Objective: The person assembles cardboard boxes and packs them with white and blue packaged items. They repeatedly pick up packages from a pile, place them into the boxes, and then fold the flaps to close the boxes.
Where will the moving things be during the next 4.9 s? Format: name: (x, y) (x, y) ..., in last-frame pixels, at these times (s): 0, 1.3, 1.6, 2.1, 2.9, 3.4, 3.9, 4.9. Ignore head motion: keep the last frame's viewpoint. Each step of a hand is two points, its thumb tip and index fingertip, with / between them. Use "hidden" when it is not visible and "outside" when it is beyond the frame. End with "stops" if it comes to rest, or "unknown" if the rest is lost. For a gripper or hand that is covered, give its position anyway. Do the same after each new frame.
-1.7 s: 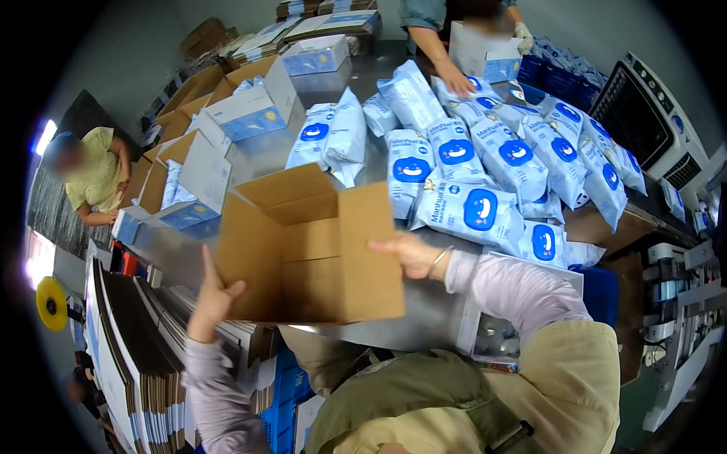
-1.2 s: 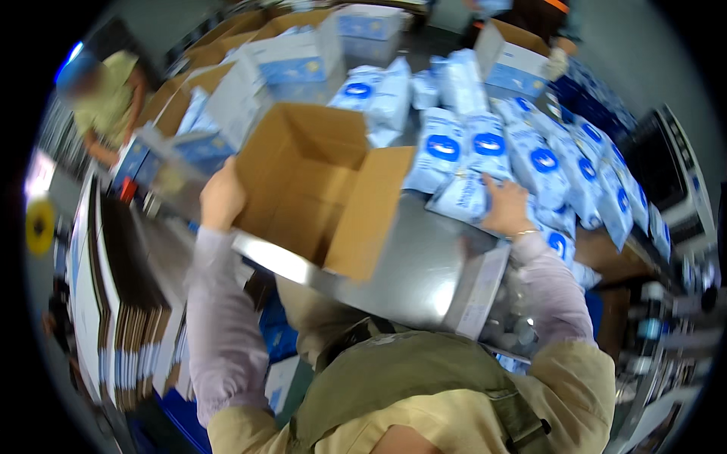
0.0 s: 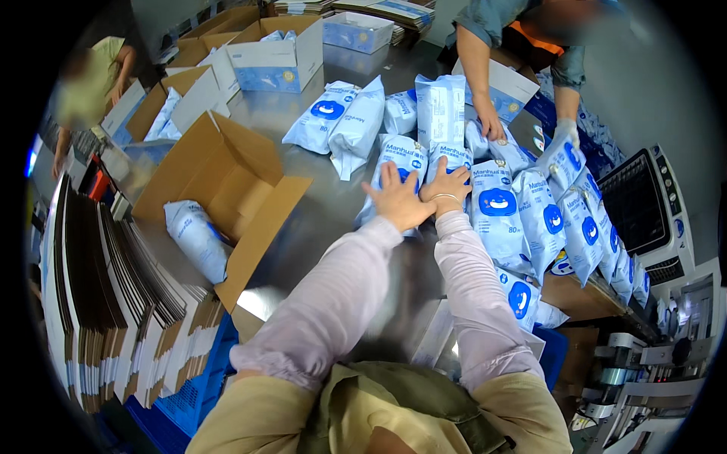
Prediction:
white and blue cardboard box: (222, 210) (222, 210) (222, 210) (240, 226) (290, 274) (290, 274) (293, 271) (158, 125)
blue and white wipes pack: (394, 179) (214, 156) (217, 181) (231, 198) (165, 113) stops
blue and white wipes pack: (449, 170) (248, 123) (250, 157) (179, 106) stops
clear round plastic disc: hidden hidden hidden hidden (459, 329) (291, 267) hidden hidden
left hand: (429, 209)/(412, 171) (202, 206)/(176, 175) (245, 181)/(210, 164) (277, 202)/(247, 182) (422, 356)/(424, 306) (281, 273)/(277, 252) (257, 301)/(249, 276) (90, 349)/(71, 340)
right hand: (428, 180)/(449, 157) (231, 160)/(237, 101) (265, 190)/(267, 177) (484, 369)/(493, 326) (445, 338)/(458, 316) (368, 306)/(358, 272) (387, 313)/(387, 263) (237, 222)/(230, 206)

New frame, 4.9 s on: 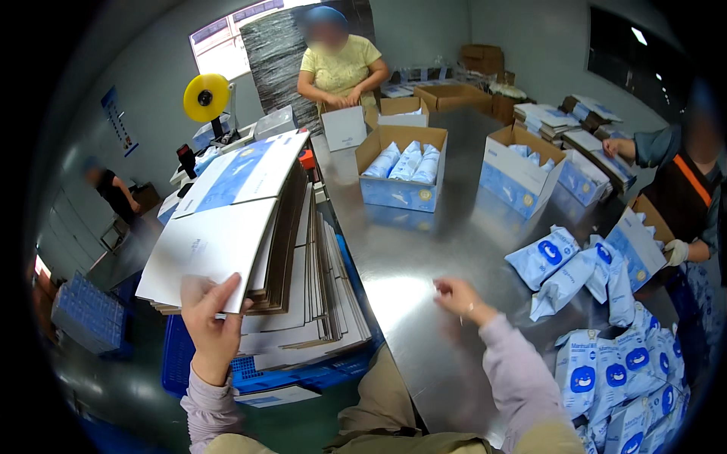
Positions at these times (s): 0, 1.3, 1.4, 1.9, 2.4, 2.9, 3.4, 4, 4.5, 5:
white and blue cardboard box: (225, 216) (488, 358) (462, 368) (503, 350) (485, 345) (486, 330) (479, 333) (446, 281) stops
blue and white wipes pack: (579, 375) (579, 375) (579, 375) (579, 375) (579, 375) (571, 366) (584, 312) (466, 301) (399, 291) (399, 291)
blue and white wipes pack: (565, 284) (565, 284) (565, 284) (565, 284) (565, 284) (565, 284) (565, 284) (565, 284) (543, 311) (505, 417)
blue and white wipes pack: (611, 375) (611, 375) (611, 375) (611, 375) (611, 375) (611, 375) (604, 366) (597, 357) (548, 388) (545, 401)
left hand: (248, 304)/(232, 279) (411, 356)/(421, 335) (406, 336)/(412, 306) (461, 363)/(473, 339) (418, 317)/(419, 272) (423, 296)/(446, 272) (431, 290)/(434, 281) (501, 235)/(507, 204) (529, 337)/(546, 298) (518, 413)/(510, 383)
right hand: (435, 300)/(436, 283) (519, 324)/(545, 297) (461, 409)/(482, 378) (507, 413)/(519, 380) (522, 375)/(517, 359) (556, 372)/(586, 348) (587, 343)/(588, 309) (591, 348)/(617, 323) (558, 413)/(578, 374) (550, 419)/(561, 389)

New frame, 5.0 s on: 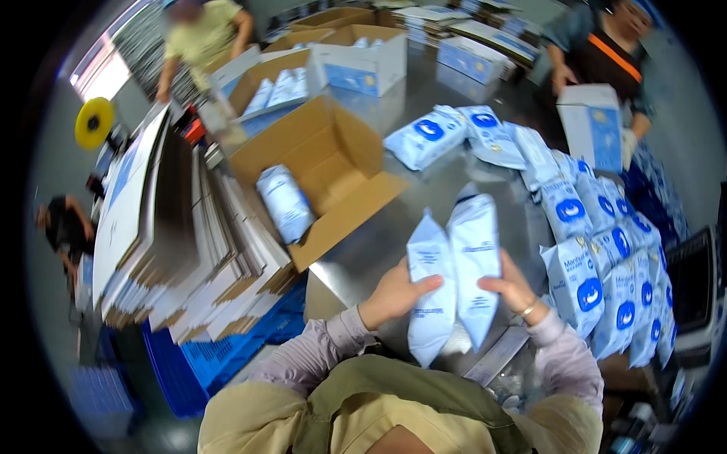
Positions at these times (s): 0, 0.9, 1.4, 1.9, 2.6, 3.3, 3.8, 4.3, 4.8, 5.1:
white and blue cardboard box: (318, 182) (325, 200) (362, 232) (400, 259) (411, 271) (411, 271) (407, 269) (293, 146) (253, 111) (253, 111)
white and blue cardboard box: (127, 204) (127, 204) (127, 204) (127, 204) (127, 204) (127, 204) (127, 204) (135, 211) (136, 214) (158, 75)
blue and white wipes pack: (431, 289) (315, 194) (404, 276) stops
blue and white wipes pack: (475, 267) (374, 165) (375, 226) (395, 245) (261, 106) stops
clear round plastic disc: hidden hidden hidden (504, 351) (548, 359) (409, 265) (409, 265) hidden hidden hidden
left hand: (439, 281)/(425, 255) (356, 181)/(344, 154) (406, 192)/(402, 182) (450, 221)/(443, 209) (475, 256)/(486, 235) (396, 269)/(392, 244) (163, 260)/(125, 242) (153, 278)/(128, 264) (125, 280)/(121, 272) unknown
right hand: (480, 281)/(484, 250) (364, 247)/(374, 236) (534, 368)/(549, 350) (503, 376)/(508, 364) (566, 357)/(562, 364) (535, 364)/(548, 351) (448, 328)/(478, 275) (318, 157)/(340, 132) (316, 180)/(309, 159) (504, 24)/(490, 9)

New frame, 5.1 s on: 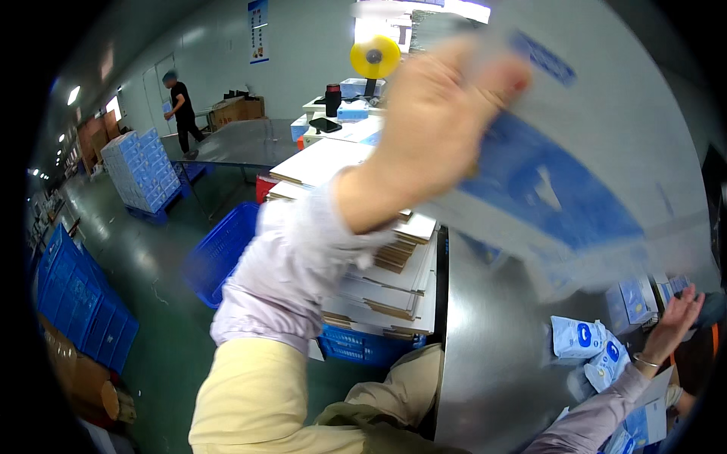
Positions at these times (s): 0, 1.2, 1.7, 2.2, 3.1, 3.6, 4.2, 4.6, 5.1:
white and blue cardboard box: (568, 153) (505, 368) (544, 358) (518, 363) (517, 345) (497, 298) (494, 284) (516, 288) (516, 288)
blue and white wipes pack: outside outside outside outside (600, 376) (476, 269) stops
blue and white wipes pack: (576, 337) (576, 337) (576, 337) (576, 337) (576, 337) (576, 337) (512, 386) (517, 393) (568, 354)
blue and white wipes pack: (608, 361) (608, 361) (608, 361) (608, 361) (608, 361) (608, 361) (608, 361) (571, 367) (595, 376)
left hand: (517, 88)/(512, 92) (488, 326)/(493, 313) (497, 355)/(503, 352) (486, 308)/(519, 282) (500, 292)/(531, 281) (476, 228)/(476, 226) (510, 233)/(515, 228) (523, 416)/(544, 377) (539, 371)/(575, 313)
right hand: (692, 313)/(693, 293) (515, 385)/(540, 362) (527, 436)/(548, 412) (519, 406)/(545, 400) (600, 399)/(610, 375) (581, 334)/(592, 314) (538, 384)/(546, 348) (562, 389)/(588, 373) (562, 402)/(582, 378)

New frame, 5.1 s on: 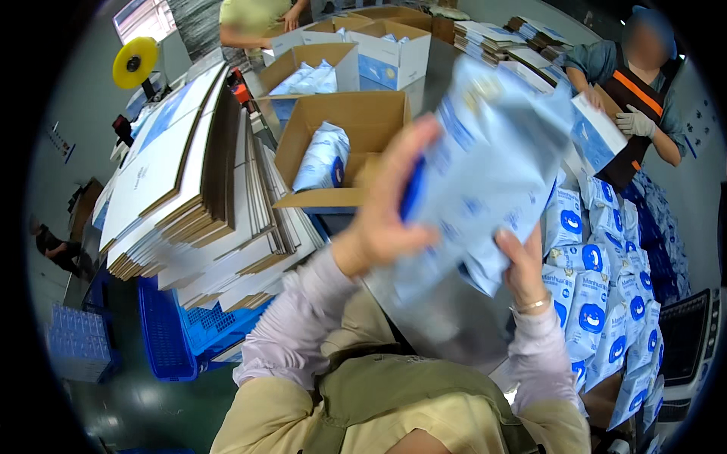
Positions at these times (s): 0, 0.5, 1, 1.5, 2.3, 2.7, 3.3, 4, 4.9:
white and blue cardboard box: (341, 150) (341, 150) (361, 156) (435, 233) (481, 263) stops
blue and white wipes pack: (454, 182) (359, 150) (352, 153) (426, 202) (481, 255) stops
blue and white wipes pack: (517, 182) (390, 151) (387, 161) (453, 227) (513, 264) stops
clear round plastic disc: hidden hidden hidden hidden (558, 397) (553, 319) (485, 255) hidden hidden
left hand: (428, 225)/(423, 133) (361, 154)/(348, 143) (385, 169)/(380, 138) (444, 221)/(451, 198) (509, 293)/(538, 273) (551, 314)/(546, 317) (493, 241)/(475, 258) (463, 246)/(460, 251) (540, 417)/(537, 403)
right hand: (494, 235)/(501, 193) (392, 162)/(403, 157) (404, 240)/(403, 213) (514, 411)/(537, 387) (561, 400)/(563, 402) (561, 322)/(554, 327) (536, 315)/(539, 306) (530, 294)/(536, 280) (557, 415)/(564, 401)

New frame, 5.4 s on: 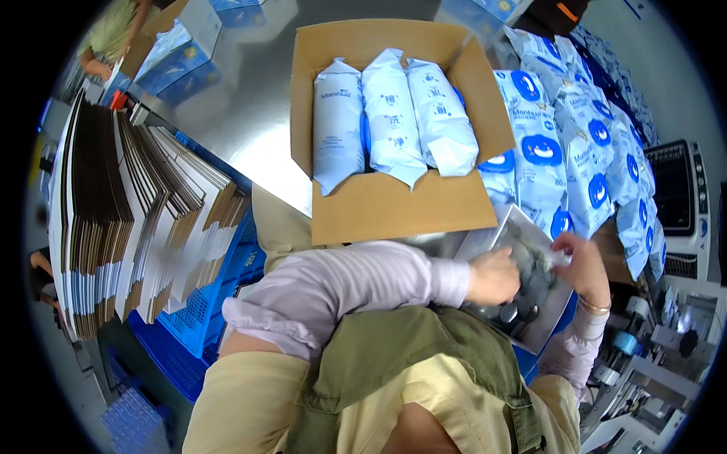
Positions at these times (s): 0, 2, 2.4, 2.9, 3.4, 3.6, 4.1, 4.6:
white and blue cardboard box: hidden (284, 9) (277, 70) (303, 103) (335, 44) (323, 87) (352, 113) (303, 98)
left hand: (502, 300)/(497, 294) (60, 127)/(64, 111) (145, 104)/(149, 90) (249, 87)/(243, 77) (236, 4)/(264, 31) (303, 166)/(274, 160) (246, 155)/(264, 86) (215, 76)/(238, 40)
right hand: (557, 268)/(557, 251) outside outside (317, 117)/(337, 73) (393, 168)/(382, 135) (429, 161)/(421, 145) (426, 93)/(427, 50) (396, 133)/(429, 92)

